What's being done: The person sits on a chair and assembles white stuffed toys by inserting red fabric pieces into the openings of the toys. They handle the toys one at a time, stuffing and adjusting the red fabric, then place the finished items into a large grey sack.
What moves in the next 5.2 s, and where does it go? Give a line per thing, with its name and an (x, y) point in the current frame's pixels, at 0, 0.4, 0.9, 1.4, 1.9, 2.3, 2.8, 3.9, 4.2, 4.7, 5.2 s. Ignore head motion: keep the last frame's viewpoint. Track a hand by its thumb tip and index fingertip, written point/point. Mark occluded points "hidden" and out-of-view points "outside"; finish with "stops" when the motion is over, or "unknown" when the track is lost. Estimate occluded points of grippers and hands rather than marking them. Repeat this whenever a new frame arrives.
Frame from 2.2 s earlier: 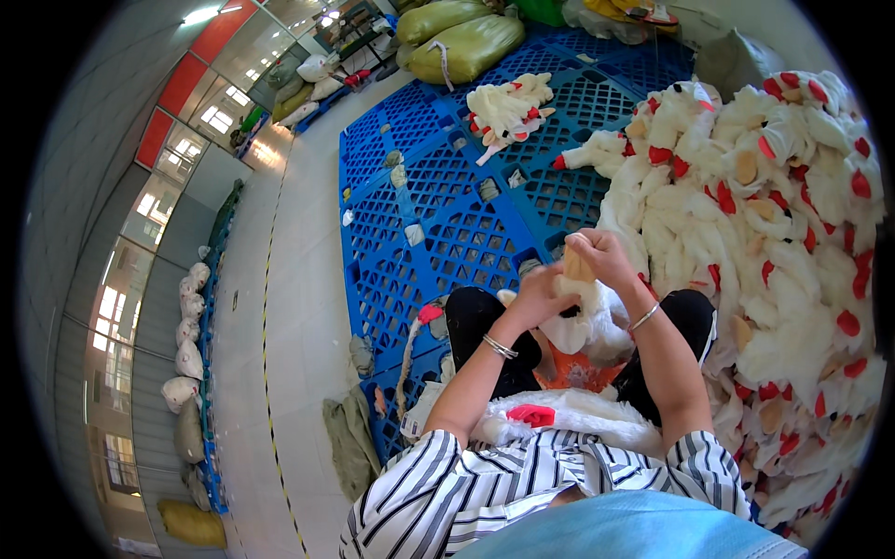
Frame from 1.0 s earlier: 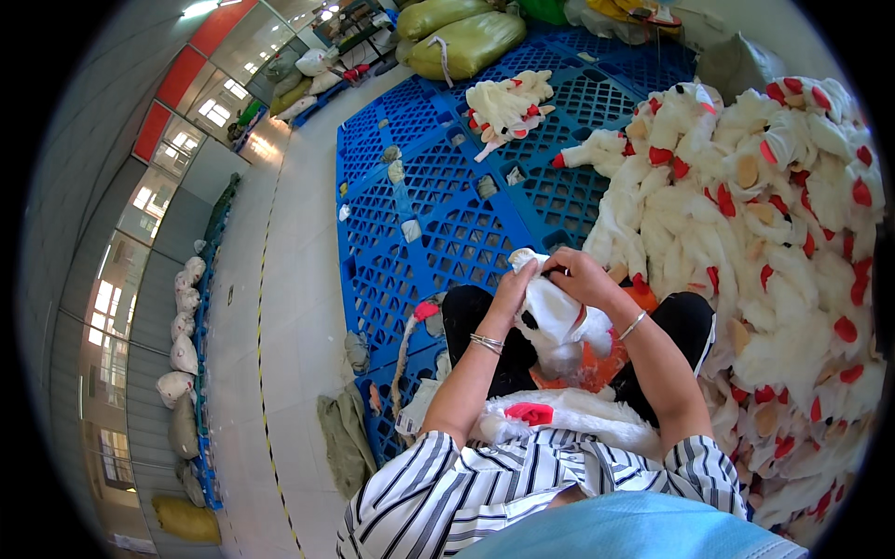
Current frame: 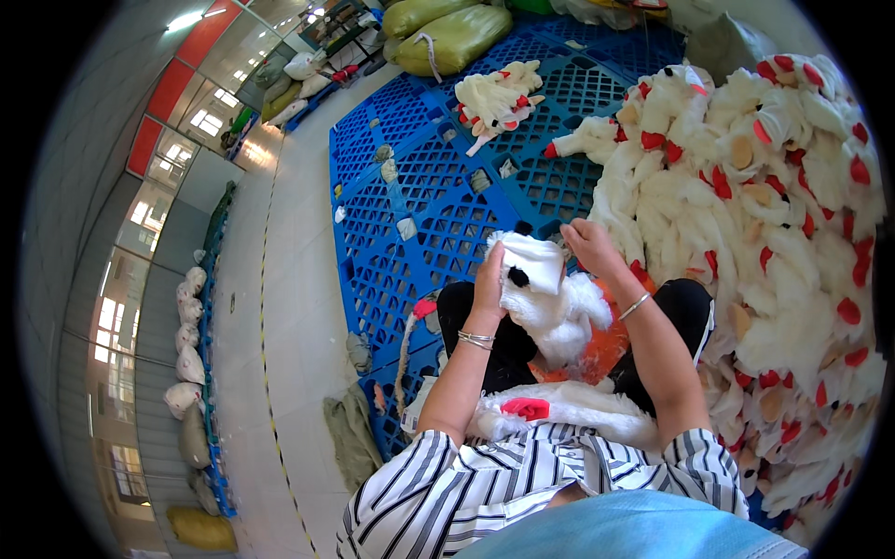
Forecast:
white plush lamb skin with red parts: (545, 291) (541, 291) (541, 290) (584, 254) hidden hidden hidden hidden hidden hidden hidden
white plush lamb skin with red parts: (559, 409) (559, 409) (559, 409) (559, 409) (559, 409) (549, 346) (545, 254) (578, 259) (592, 269) (546, 269) (533, 259)
left hand: (500, 244)/(520, 241) (503, 245)/(522, 242) (511, 246)/(527, 243) (535, 280)/(537, 271) (514, 283)/(521, 282) (493, 282)/(503, 277) (488, 235)/(494, 219) (493, 244)/(485, 234) (566, 254)/(558, 240) (503, 226)/(516, 222) (491, 225)/(506, 220)
right hand: (562, 232)/(567, 244) (552, 257)/(546, 258) (544, 265)/(539, 268) (632, 189)/(630, 193) (530, 390)/(529, 363) (546, 294)/(543, 291) (578, 238)/(574, 239) (592, 192)/(585, 200) (586, 191)/(575, 186) (561, 235)/(560, 232) (551, 253)/(553, 239)

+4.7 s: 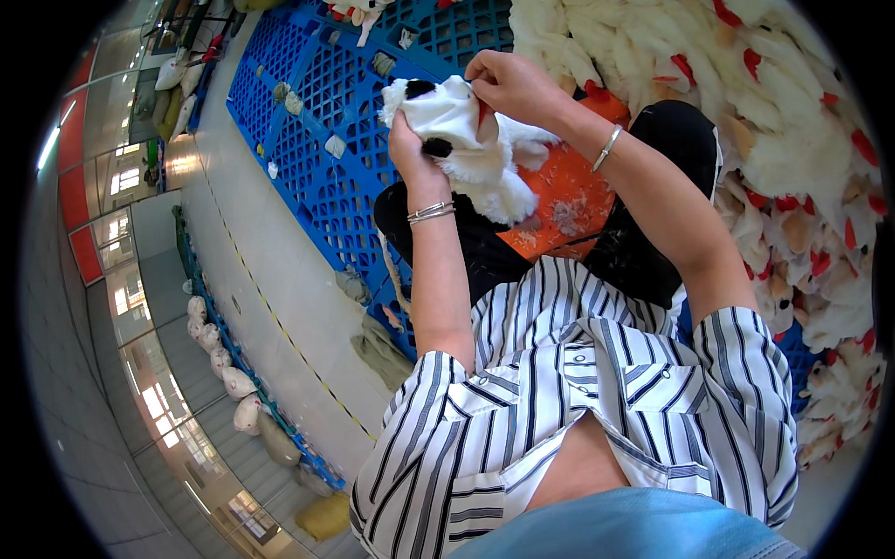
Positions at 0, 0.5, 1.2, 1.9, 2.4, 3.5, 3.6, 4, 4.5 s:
white plush lamb skin with red parts: (464, 140) (440, 135) (476, 130) (518, 111) (434, 136) (419, 152) (425, 154) (497, 144) (499, 143)
left hand: (402, 107)/(417, 95) (387, 114)/(403, 99) (434, 113)/(446, 105) (514, 162)/(524, 153) (342, 168)/(349, 164) (318, 179)/(317, 192) (323, 173)/(323, 182) (429, 117)/(435, 102) (450, 100)/(452, 90)
right hand: (474, 86)/(473, 82) (473, 112)/(470, 94) (482, 29)/(472, 46) (477, 60)/(475, 63) (503, 47)/(485, 44) (524, 19)/(514, 15) (524, 30)/(508, 25) (482, 83)/(471, 75) (476, 101)/(472, 92)

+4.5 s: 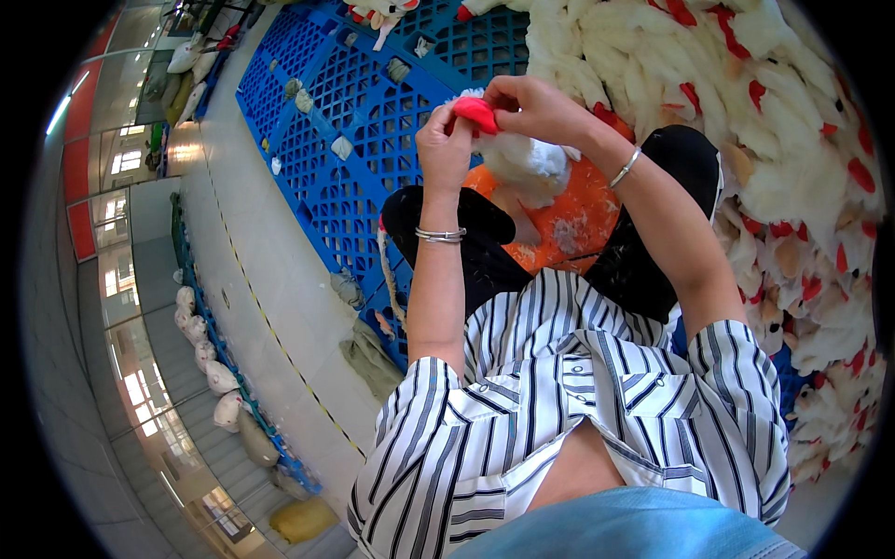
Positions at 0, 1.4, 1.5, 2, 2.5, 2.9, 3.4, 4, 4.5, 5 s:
black device with cable: hidden hidden hidden (665, 347) (663, 348) (645, 346) (642, 344) (671, 358) stops
left hand: (466, 110)/(469, 100) (370, 156)/(378, 146) (386, 155)/(393, 148) (405, 161)/(408, 156) (423, 143)/(425, 139) (421, 141)/(424, 138) (403, 143)/(405, 138) (422, 140)/(425, 136) stops

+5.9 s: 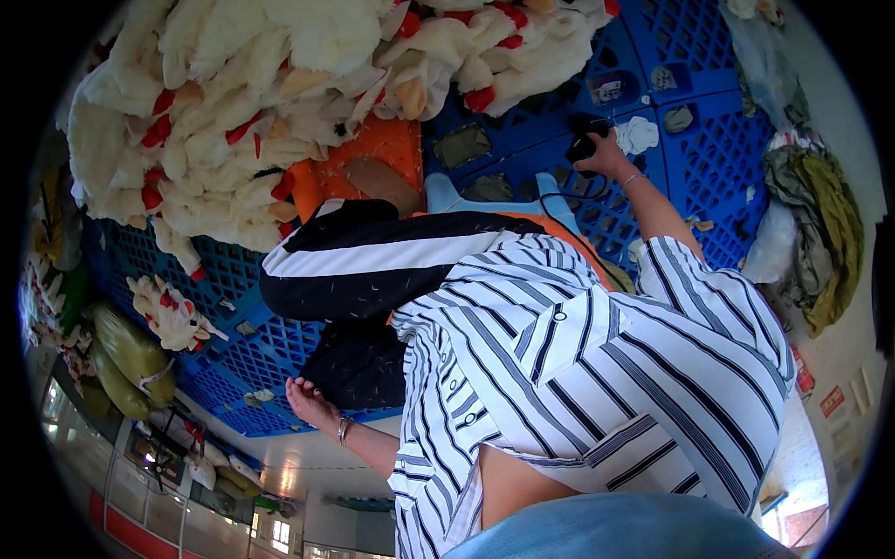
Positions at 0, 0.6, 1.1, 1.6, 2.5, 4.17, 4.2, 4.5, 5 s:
black device with cable: (582, 147) (581, 144) (571, 140) (549, 134) (357, 121) (337, 435) (331, 429) (266, 396) (103, 332)
left hand: (291, 384)/(290, 377) (292, 386)/(290, 378) (297, 391)/(294, 383) (301, 392)/(298, 387) (339, 413)/(334, 411) (370, 482)/(375, 473) (367, 482)/(372, 474) (312, 476)/(317, 470) (230, 450)/(238, 445)
right hand: (578, 168)/(591, 135) (578, 166)/(588, 133) (566, 158)/(581, 126) (554, 150)/(554, 112) (407, 152)/(362, 88) (394, 450)/(410, 293) (389, 446)/(399, 297) (319, 420)/(313, 303) (134, 360)/(126, 268)

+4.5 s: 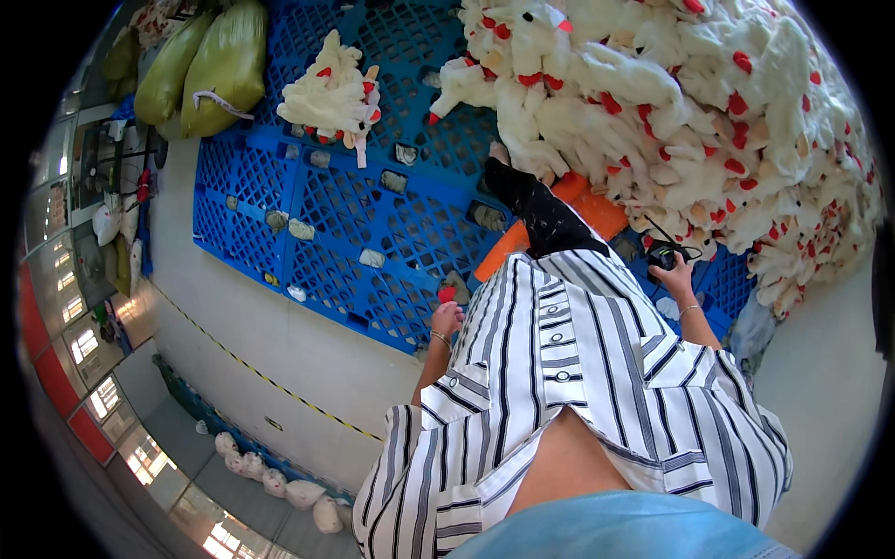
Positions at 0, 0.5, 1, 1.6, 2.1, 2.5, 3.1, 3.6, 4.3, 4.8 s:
black device with cable: (661, 254) (635, 180) (605, 115) (548, 141) (540, 117) (534, 81) (542, 55) (537, 67) (575, 128) (573, 126)
left hand: (455, 303)/(458, 303) (408, 230)/(413, 234) (356, 153)/(361, 156) (371, 41)/(370, 47) outside outside outside outside outside outside
right hand: (652, 269)/(672, 253) (620, 188)/(645, 181) (586, 120)/(622, 122) (524, 133)/(563, 155) (518, 104)/(553, 134) (517, 65)/(546, 101) (530, 37)/(549, 73) (526, 48)/(540, 82) (558, 114)/(577, 141) (556, 117)/(579, 141)

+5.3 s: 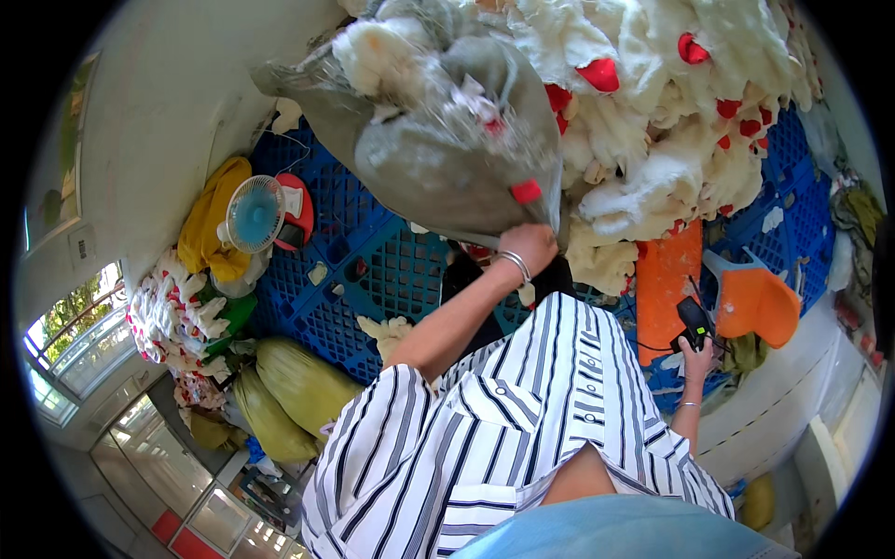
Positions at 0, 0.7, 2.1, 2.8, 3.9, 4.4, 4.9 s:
black device with cable: (694, 323) (657, 388) (669, 439) (701, 370) (801, 268) (771, 212) (754, 216)
large grey woven sack: (441, 140) (440, 192) (400, 306) (403, 314) (461, 304) stops
left hand: (551, 243)/(542, 244) (522, 336)/(523, 333) (428, 386)/(435, 383) (439, 387)/(443, 382) (532, 329)/(533, 334) (539, 320)/(536, 329) (541, 316)/(538, 324)
right hand: (684, 338)/(704, 329) (649, 401)/(669, 392) (653, 446)/(675, 441) (692, 381)/(706, 368) (797, 285)/(805, 270) (772, 235)/(776, 208) (758, 241)/(760, 213)

